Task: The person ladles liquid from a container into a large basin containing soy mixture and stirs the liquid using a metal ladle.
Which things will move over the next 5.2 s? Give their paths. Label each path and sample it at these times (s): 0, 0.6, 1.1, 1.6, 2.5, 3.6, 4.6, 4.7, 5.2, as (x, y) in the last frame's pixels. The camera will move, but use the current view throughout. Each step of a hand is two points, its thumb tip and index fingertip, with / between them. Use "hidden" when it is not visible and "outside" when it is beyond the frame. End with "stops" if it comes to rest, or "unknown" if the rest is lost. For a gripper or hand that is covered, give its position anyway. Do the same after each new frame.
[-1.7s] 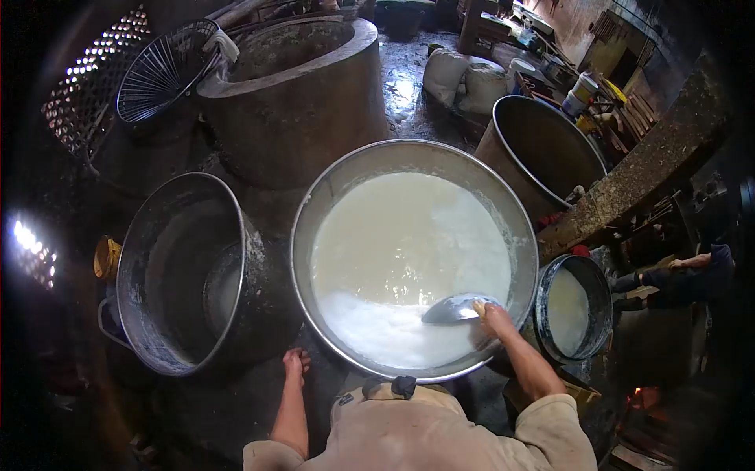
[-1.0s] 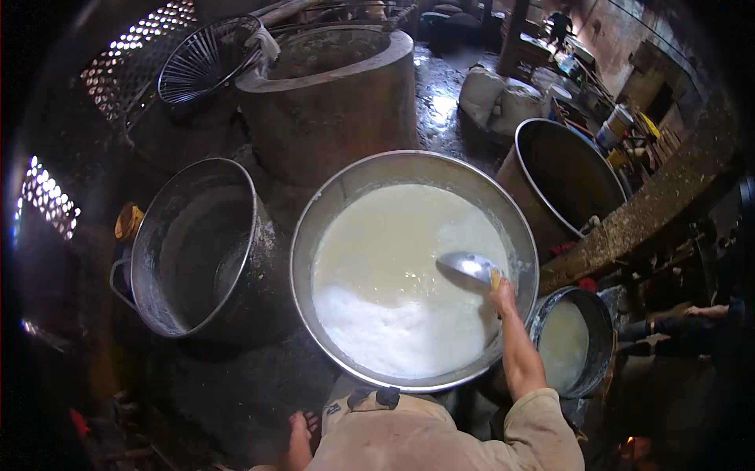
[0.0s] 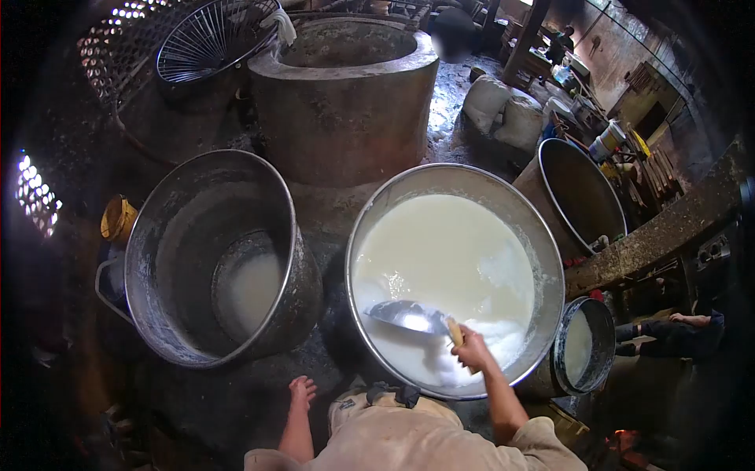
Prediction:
metal ladle with wooden handle: (412, 318) (410, 283) (470, 333) (525, 313) (437, 324) (421, 299) (528, 284) (517, 285) (457, 318)
left hand: (304, 377)/(305, 376) (302, 415)/(304, 415) (324, 375)/(325, 373) (352, 421)/(358, 418) (320, 389)/(322, 387) (303, 409)/(304, 407) (352, 422)/(357, 419) (351, 423)/(356, 420) (334, 410)/(337, 408)
right hand: (454, 349)/(453, 328) (437, 297)/(439, 290) (489, 340)/(492, 340) (559, 331)/(558, 315) (464, 348)/(465, 339) (449, 312)/(450, 307) (550, 314)/(552, 301) (538, 309)/(540, 299) (482, 341)/(483, 332)

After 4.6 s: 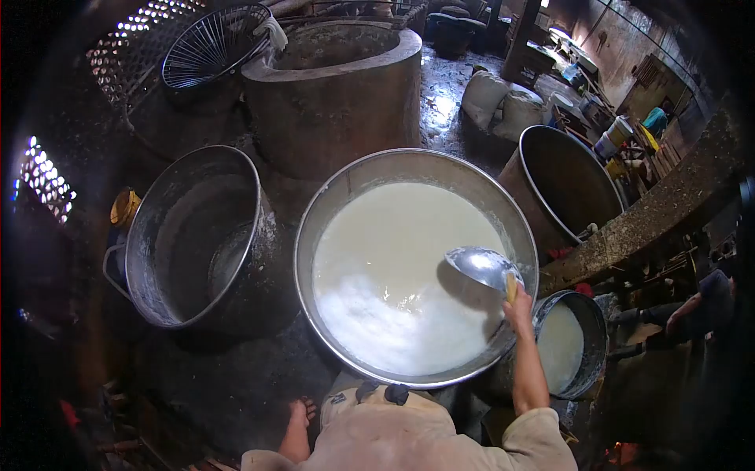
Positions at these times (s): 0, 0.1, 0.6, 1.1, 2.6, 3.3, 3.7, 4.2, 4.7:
metal ladle with wooden handle: (484, 267) (476, 269) (408, 301) (349, 297) (463, 316) (422, 298) (367, 312) (342, 228) (381, 291)
left hand: (300, 397)/(307, 395) (298, 397)/(304, 396) (283, 382)/(288, 381) (265, 354)/(269, 355) (305, 296)/(303, 292) stops
right hand: (510, 302)/(513, 288) (501, 297)/(504, 286) (433, 327)/(436, 318) (382, 335)/(388, 315) (506, 334)/(504, 317) (450, 321)/(451, 313) (393, 344)/(401, 329) (372, 254)/(377, 239) (404, 304)/(408, 299)

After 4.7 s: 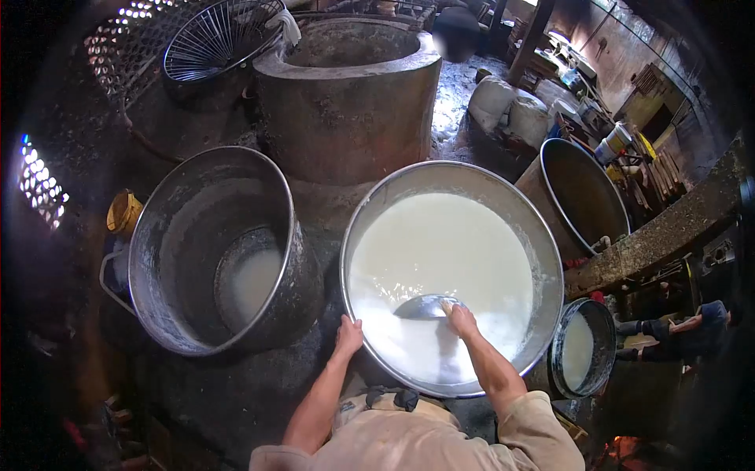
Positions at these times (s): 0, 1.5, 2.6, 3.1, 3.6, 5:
metal ladle with wooden handle: (427, 307) (453, 314) (405, 275) (457, 334) (512, 326) (404, 285)
right hand: (451, 319)/(453, 314) (479, 338)/(479, 328) (435, 289)/(435, 282) (477, 344)/(481, 342) (551, 337)/(549, 322) (452, 312)/(449, 290)

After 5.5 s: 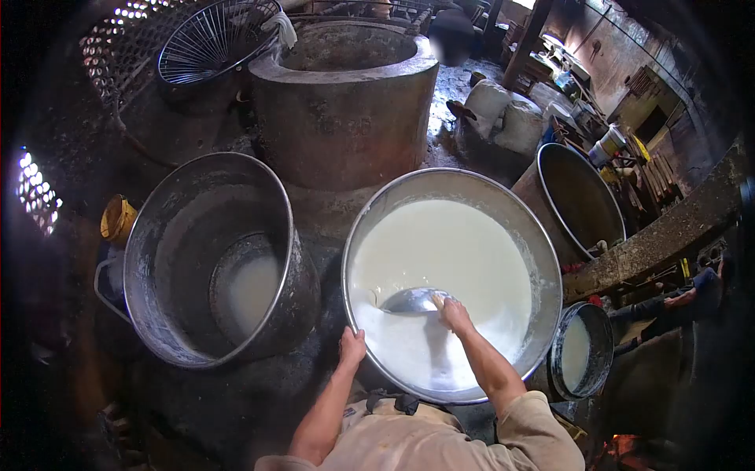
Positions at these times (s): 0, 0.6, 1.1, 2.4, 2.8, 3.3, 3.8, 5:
metal ladle with wooden handle: (415, 301) (483, 352) (518, 285) (400, 269) (418, 305) (463, 352) (496, 379) (657, 378)
right hand: (445, 313)/(446, 306) (513, 363)/(514, 354) (539, 315)/(542, 300) (441, 298)/(441, 280) (448, 317)/(449, 311) (492, 362)/(493, 356) (532, 379)/(528, 370) (638, 421)/(645, 424)

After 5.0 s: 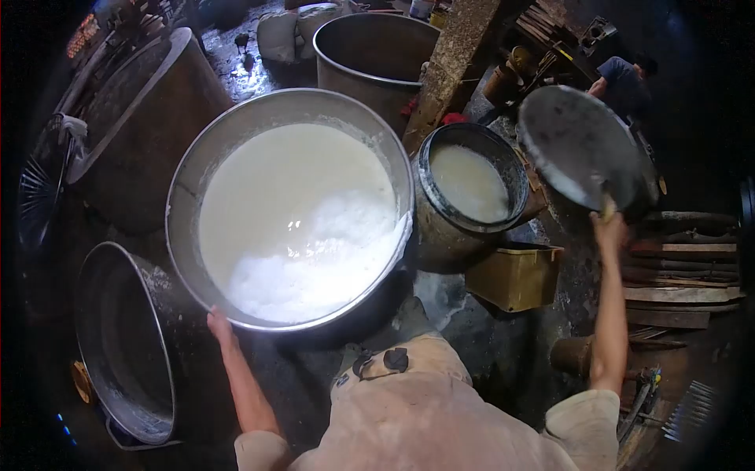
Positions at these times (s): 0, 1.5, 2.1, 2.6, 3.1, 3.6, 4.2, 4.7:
metal ladle with wooden handle: (580, 150) (457, 175) (475, 159) (366, 179) (274, 229) (315, 189) (480, 145) (448, 185)
left hand: (214, 306)/(219, 305) (301, 336)/(304, 342) (297, 332)/(301, 336) (255, 326)/(259, 337) (257, 325)/(264, 332) (255, 325)/(258, 334) (304, 324)/(302, 336) (316, 318)/(316, 331)
right hand: (594, 213)/(609, 211) (471, 206)/(473, 205) (514, 194)/(515, 190) (418, 225)/(420, 222) (311, 268)/(311, 267) (356, 213)/(357, 212) (516, 171)/(520, 165) (462, 214)/(464, 215)

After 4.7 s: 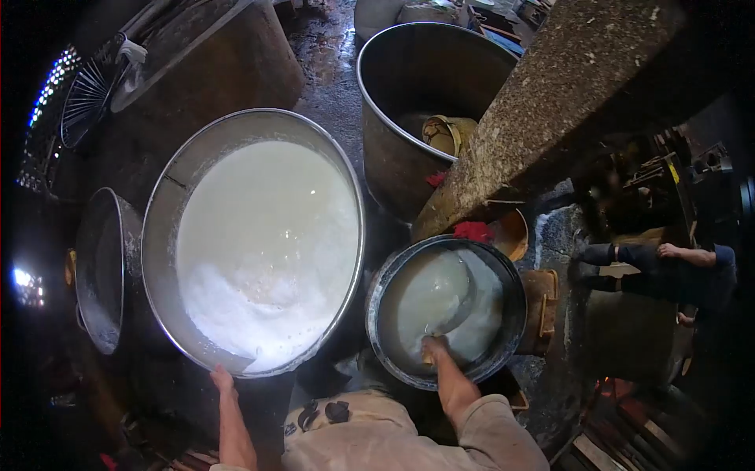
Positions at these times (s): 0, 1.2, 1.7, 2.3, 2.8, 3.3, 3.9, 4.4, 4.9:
metal ladle with wooden handle: (432, 294) (438, 317) (265, 279) (224, 267) (284, 225) (463, 291) (431, 299) (431, 297) (448, 303)
left hand: (217, 361)/(218, 367) (195, 358)/(202, 357) (174, 338)/(179, 342) (174, 338)/(181, 343) (172, 338)/(179, 342) (202, 355)/(204, 359) (206, 356)/(205, 366) stops
right hand: (424, 337)/(426, 337) (454, 390)/(458, 384) (285, 352)/(288, 349) (239, 315)/(240, 314) (314, 270)/(323, 262) (495, 336)/(508, 336) (420, 337)/(422, 341) (426, 347)/(427, 348) (464, 365)/(469, 363)

